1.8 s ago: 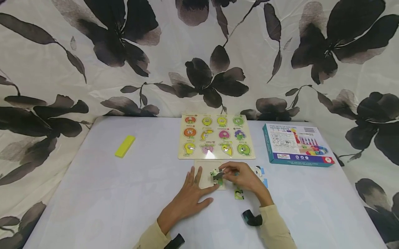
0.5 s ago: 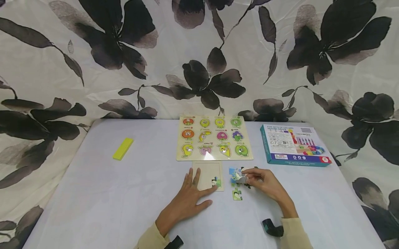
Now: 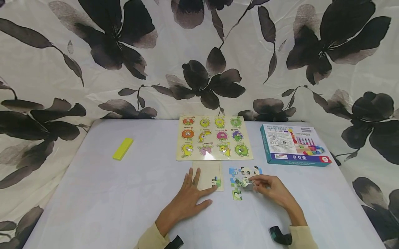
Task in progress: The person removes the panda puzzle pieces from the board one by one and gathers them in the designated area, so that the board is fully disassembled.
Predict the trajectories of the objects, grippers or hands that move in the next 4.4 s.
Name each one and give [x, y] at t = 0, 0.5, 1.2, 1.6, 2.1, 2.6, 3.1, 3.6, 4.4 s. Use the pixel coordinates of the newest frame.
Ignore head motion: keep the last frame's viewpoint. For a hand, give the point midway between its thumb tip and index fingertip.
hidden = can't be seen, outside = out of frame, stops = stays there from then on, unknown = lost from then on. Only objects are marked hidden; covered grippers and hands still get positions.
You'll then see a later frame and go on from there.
black and green panda puzzle piece: [246, 185] [249, 191] [251, 194] [251, 194] [251, 194] [251, 194] [250, 195] [250, 195] hidden
right hand: [244, 183] [246, 188] [247, 191] [248, 191] [248, 191] [248, 191] [248, 191] [227, 180] [209, 178]

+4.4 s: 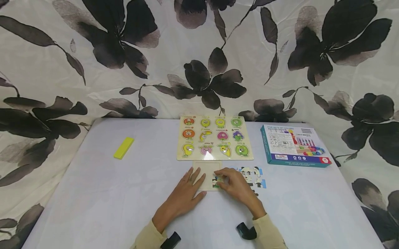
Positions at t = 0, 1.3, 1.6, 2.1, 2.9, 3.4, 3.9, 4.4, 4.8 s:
light green corner panda puzzle piece: [217, 183] [216, 182] [215, 182] [215, 182] [214, 182] [213, 181] [216, 179] [225, 175] [236, 177]
right hand: [209, 178] [210, 179] [210, 179] [209, 180] [208, 181] [209, 179] [211, 177] [220, 173] [230, 174]

